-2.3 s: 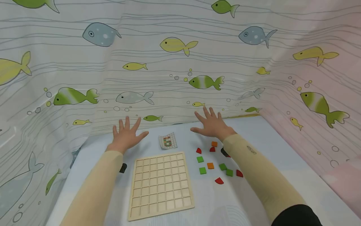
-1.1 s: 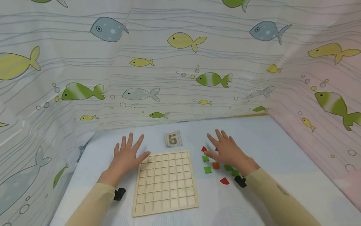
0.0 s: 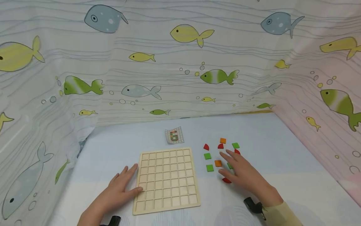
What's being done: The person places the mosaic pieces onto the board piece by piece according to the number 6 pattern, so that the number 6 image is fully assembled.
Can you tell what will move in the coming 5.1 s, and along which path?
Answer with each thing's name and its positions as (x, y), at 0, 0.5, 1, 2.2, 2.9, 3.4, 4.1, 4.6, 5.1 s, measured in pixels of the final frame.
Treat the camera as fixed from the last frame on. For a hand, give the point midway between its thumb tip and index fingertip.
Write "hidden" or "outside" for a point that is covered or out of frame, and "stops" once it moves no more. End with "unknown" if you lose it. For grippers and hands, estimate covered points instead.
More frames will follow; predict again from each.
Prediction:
red quarter-circle tile: (206, 147) (206, 147) (206, 147) (206, 146) (181, 154) (174, 159) stops
right hand: (217, 163) (213, 155) (206, 148) (202, 150) (177, 159) (172, 163) (168, 164) (185, 160) (209, 161)

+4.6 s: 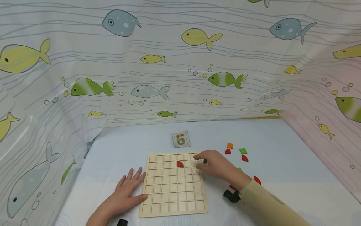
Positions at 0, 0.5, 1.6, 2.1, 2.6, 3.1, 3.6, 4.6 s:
orange square tile: hidden hidden (225, 170) (225, 167) (208, 163) (193, 162) (183, 161) (173, 164)
right hand: (192, 164) (217, 165) (223, 172) (221, 170) (205, 166) (191, 165) (180, 163) (171, 168)

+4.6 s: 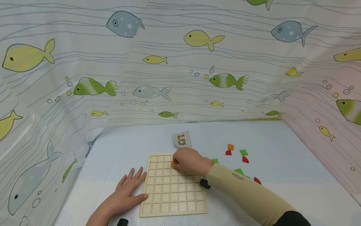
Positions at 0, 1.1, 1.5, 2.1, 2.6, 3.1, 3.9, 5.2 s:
red quarter-circle tile: (228, 153) (228, 153) (228, 152) (228, 152) (228, 152) (228, 154) (217, 153) (181, 159)
right hand: (172, 168) (189, 160) (207, 157) (225, 154) (227, 155) (226, 157) (215, 157) (177, 162)

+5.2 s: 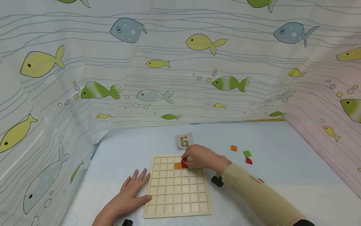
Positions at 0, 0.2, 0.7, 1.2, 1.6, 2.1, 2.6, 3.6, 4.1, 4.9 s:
red quarter-circle tile: (184, 160) (178, 162) (172, 166) stops
green square tile: (221, 175) (221, 175) (221, 175) (221, 175) (221, 175) (221, 175) (221, 175) (220, 175) (220, 175) (201, 171)
right hand: (181, 163) (176, 165) (169, 168) (168, 171) (172, 168) (192, 169) (212, 171) (217, 178) (216, 179) (198, 175)

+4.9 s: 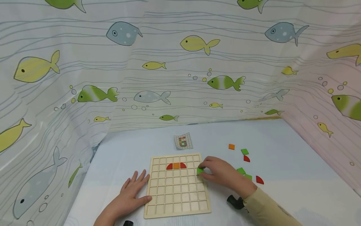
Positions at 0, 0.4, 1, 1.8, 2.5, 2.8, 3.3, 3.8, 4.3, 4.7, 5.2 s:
green square tile: (200, 171) (187, 171) (173, 170) (168, 174) stops
right hand: (197, 174) (183, 173) (170, 174) (166, 179) (168, 174) (176, 170) (197, 160) (214, 154) (227, 148) (229, 148) (231, 150)

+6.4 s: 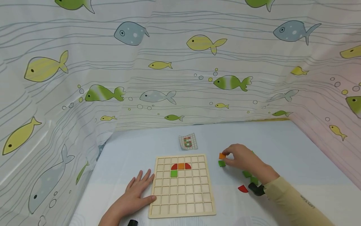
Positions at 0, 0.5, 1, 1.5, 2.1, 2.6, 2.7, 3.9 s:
orange square tile: (222, 156) (208, 165) (193, 173) (180, 177) (173, 181) stops
right hand: (221, 159) (205, 168) (191, 174) (178, 178) (174, 184) (172, 187) (172, 187) (200, 176)

